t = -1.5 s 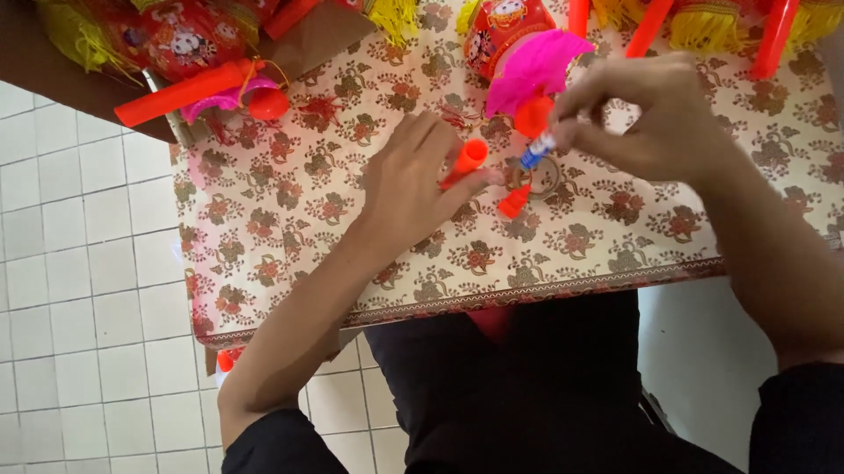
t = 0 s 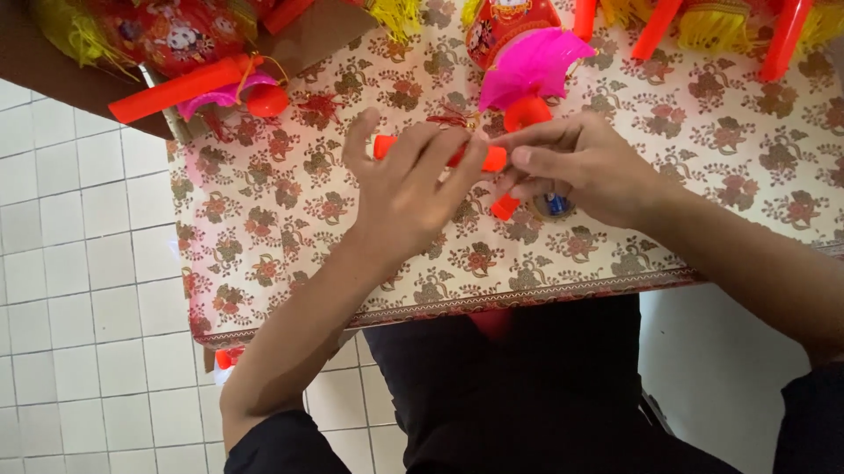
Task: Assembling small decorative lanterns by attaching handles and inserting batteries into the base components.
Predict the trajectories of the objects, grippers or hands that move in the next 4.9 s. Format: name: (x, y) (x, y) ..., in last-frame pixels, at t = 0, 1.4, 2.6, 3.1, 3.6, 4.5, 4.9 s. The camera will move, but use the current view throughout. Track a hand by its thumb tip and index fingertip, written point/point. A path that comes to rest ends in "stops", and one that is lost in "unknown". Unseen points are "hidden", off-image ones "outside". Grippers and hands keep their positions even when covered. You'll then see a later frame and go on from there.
orange-red handle tube: (439, 153) (431, 141) (453, 158) (449, 187) (453, 170) (456, 161) (457, 163)
orange-red conical handle cap: (506, 205) (506, 205) (525, 151) (510, 174) (524, 159) (525, 149) (527, 148)
left hand: (474, 122)/(477, 145) (463, 146)/(448, 115) (483, 162)/(485, 137) (477, 173)/(471, 204) (494, 186)/(484, 152) (477, 162)/(469, 162) (488, 168)/(462, 149)
right hand: (512, 164)/(486, 153) (534, 183)/(541, 181) (508, 154)/(525, 138) (510, 159)/(509, 175) (513, 168)/(525, 150) (522, 155)/(525, 137) (518, 152)/(528, 135)

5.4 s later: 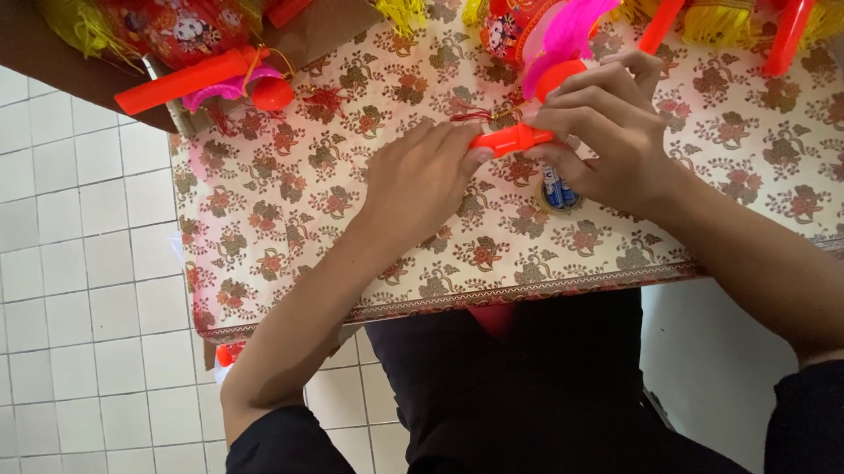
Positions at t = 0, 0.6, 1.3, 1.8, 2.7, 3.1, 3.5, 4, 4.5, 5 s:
red lantern with pink roof: (543, 30) (543, 30) (545, 87) (492, 91) (544, 58) (543, 65) (542, 65) (538, 68) (529, 73) (530, 80)
orange-red handle tube: (466, 150) (465, 162) (428, 81) (408, 77) (366, 96) (380, 115) (389, 122) (381, 124) (367, 176) hidden
orange-red conical handle cap: (534, 136) (539, 143) (467, 35) (421, 13) (352, 8) (379, 26) (402, 47) (388, 69) hidden hidden
left hand: (487, 151)/(480, 130) (494, 146)/(479, 172) (417, 107)/(423, 65) (390, 85)/(422, 70) (364, 79)/(394, 66) (371, 89)/(411, 110) (383, 111)/(418, 122) (380, 109)/(412, 71) (377, 89)/(387, 111) (399, 91)/(409, 91)
right hand: (522, 144)/(531, 123) (536, 149)/(534, 132) (596, 110)/(584, 37) (524, 125)/(516, 40) (583, 66)/(564, 18) (600, 73)/(558, 12) (597, 72)/(559, 4) (591, 65)/(562, 7) (580, 73)/(553, 25) (583, 82)/(555, 33)

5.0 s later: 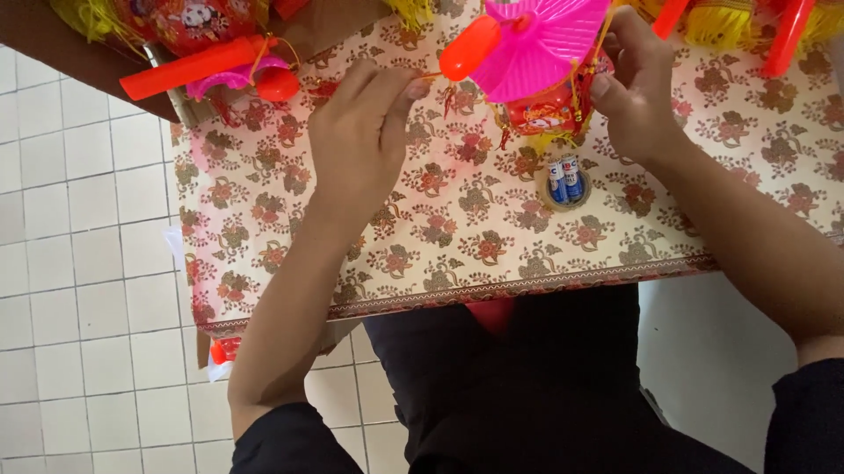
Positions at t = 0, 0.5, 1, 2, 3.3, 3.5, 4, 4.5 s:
red lantern with pink roof: (543, 74) (531, 89) (522, 95) (518, 112) (523, 94) (516, 96) (512, 84) (460, 79)
orange-red handle tube: hidden hidden hidden (345, 142) (345, 142) (345, 142) (345, 142) (364, 105)
left hand: (413, 82)/(421, 82) (403, 87)/(418, 62) (394, 93)/(410, 27) (450, 96)/(454, 108) (450, 109)/(437, 80) (457, 149)/(449, 165) (497, 152)/(472, 99) (498, 154)/(446, 75)
right hand: (597, 76)/(566, 29) (567, 118)/(555, 56) (547, 141)/(558, 50) (527, 168)/(549, 67) (557, 100)/(548, 54) (561, 78)/(542, 65) (571, 103)/(546, 63) (508, 87)/(516, 38)

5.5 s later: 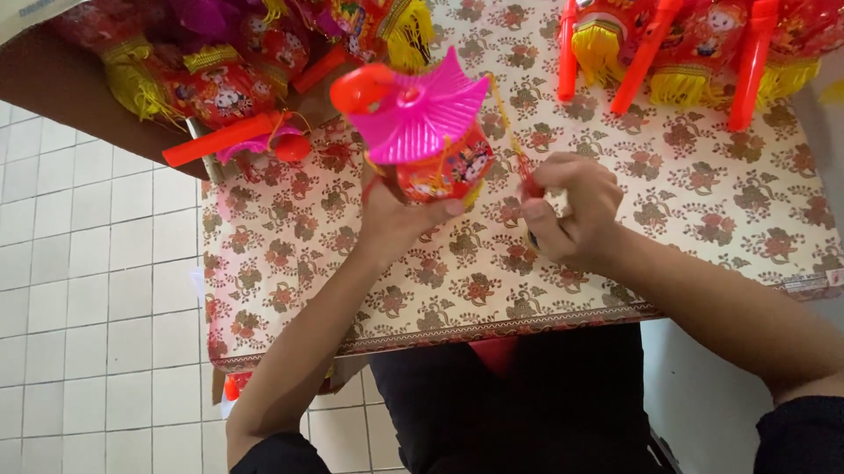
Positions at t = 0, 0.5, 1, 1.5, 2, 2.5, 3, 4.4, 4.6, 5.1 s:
red lantern with pink roof: (433, 142) (458, 156) (444, 157) (463, 154) (464, 149) (464, 143) (468, 142) (523, 138) (509, 148) (524, 123)
orange-red handle tube: (374, 181) (383, 186) (361, 161) (364, 194) (374, 201) (374, 198) (361, 191) (345, 146) (357, 176) (385, 147)
orange-red conical handle cap: hidden (366, 149) (345, 145) (342, 172) (357, 192) (358, 191) (354, 185) (357, 136) (354, 159) (384, 129)
left hand: (456, 215)/(420, 143) (497, 220)/(434, 144) (487, 223)/(417, 132) (487, 215)/(428, 139) (488, 208)/(439, 149) (488, 208)/(425, 145) (488, 210)/(430, 143) (423, 206)/(424, 153) (455, 191)/(444, 172) (442, 184)/(446, 170)
right hand: (524, 199)/(530, 198) (532, 202)/(521, 220) (516, 201)/(514, 220) (516, 216)/(515, 180) (492, 211)/(496, 206) (491, 210)/(497, 210) (531, 227)/(520, 228) (543, 188)/(554, 111) (523, 203)/(537, 101) (545, 169)/(577, 77)

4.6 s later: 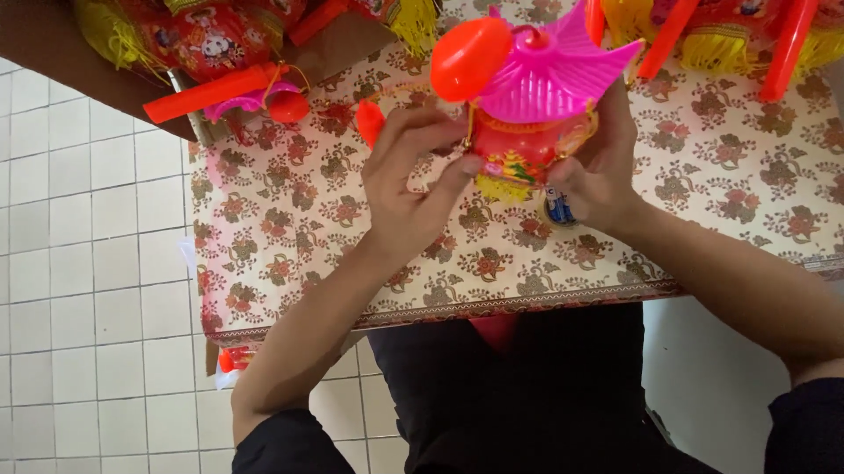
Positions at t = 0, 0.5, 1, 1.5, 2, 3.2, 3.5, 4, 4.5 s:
red lantern with pink roof: (538, 108) (559, 79) (570, 73) (507, 111) (461, 106) (450, 106) (444, 109) (437, 117) (420, 150)
orange-red handle tube: (373, 132) (412, 97) (428, 98) hidden hidden hidden hidden hidden hidden
orange-red conical handle cap: (368, 113) (405, 79) (418, 67) hidden hidden hidden hidden hidden hidden
left hand: (476, 156)/(464, 134) (461, 147)/(467, 132) (481, 155)/(487, 148) (512, 199)/(471, 110) (459, 175)/(438, 124) (430, 169)/(418, 109) (421, 164)/(414, 104) (398, 170)/(390, 104) (372, 188)/(384, 143)
right hand: (552, 171)/(573, 54) (577, 132)/(623, 25) (580, 134)/(635, 23) (501, 186)/(568, 97) (542, 133)/(558, 108) (549, 156)/(528, 169) (560, 151)/(536, 179) (517, 175)/(534, 172) (546, 141)/(528, 130)

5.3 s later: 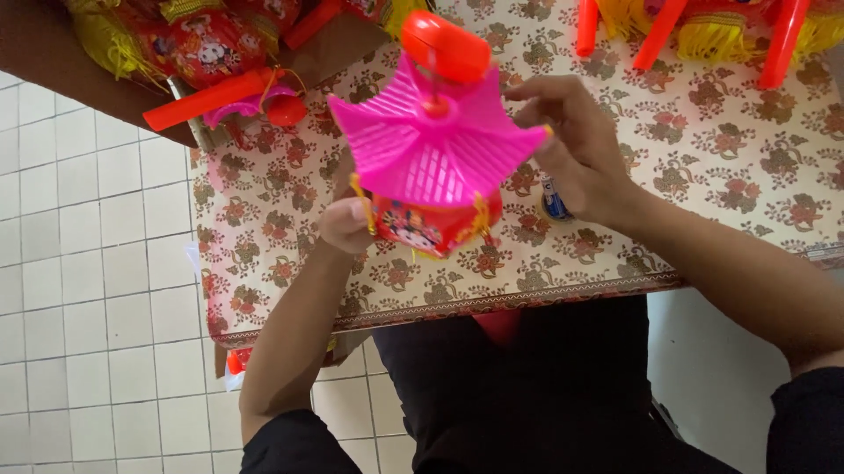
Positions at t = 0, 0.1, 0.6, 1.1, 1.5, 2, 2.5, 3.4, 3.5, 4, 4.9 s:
red lantern with pink roof: (433, 165) (450, 171) (423, 122) (408, 88) (452, 103) (404, 86) (434, 94) (406, 89) (426, 92) (402, 77) (403, 86)
left hand: (370, 190)/(416, 157) (384, 207)/(424, 168) (396, 178)/(409, 118) (382, 156)/(377, 77) (452, 171)/(422, 99) (378, 144)/(352, 69) (418, 160)/(398, 82) (392, 153)/(370, 81) (421, 161)/(393, 87) (402, 126)/(364, 69) (403, 131)/(358, 72)
right hand: (531, 135)/(506, 98) (519, 154)/(495, 126) (523, 167)/(503, 163) (485, 195)/(497, 206) (497, 180)/(481, 182) (490, 201)/(503, 225) (504, 171)/(485, 179) (483, 201)/(467, 197) (486, 200)/(463, 182) (480, 198)/(475, 214) (477, 221)/(472, 234)

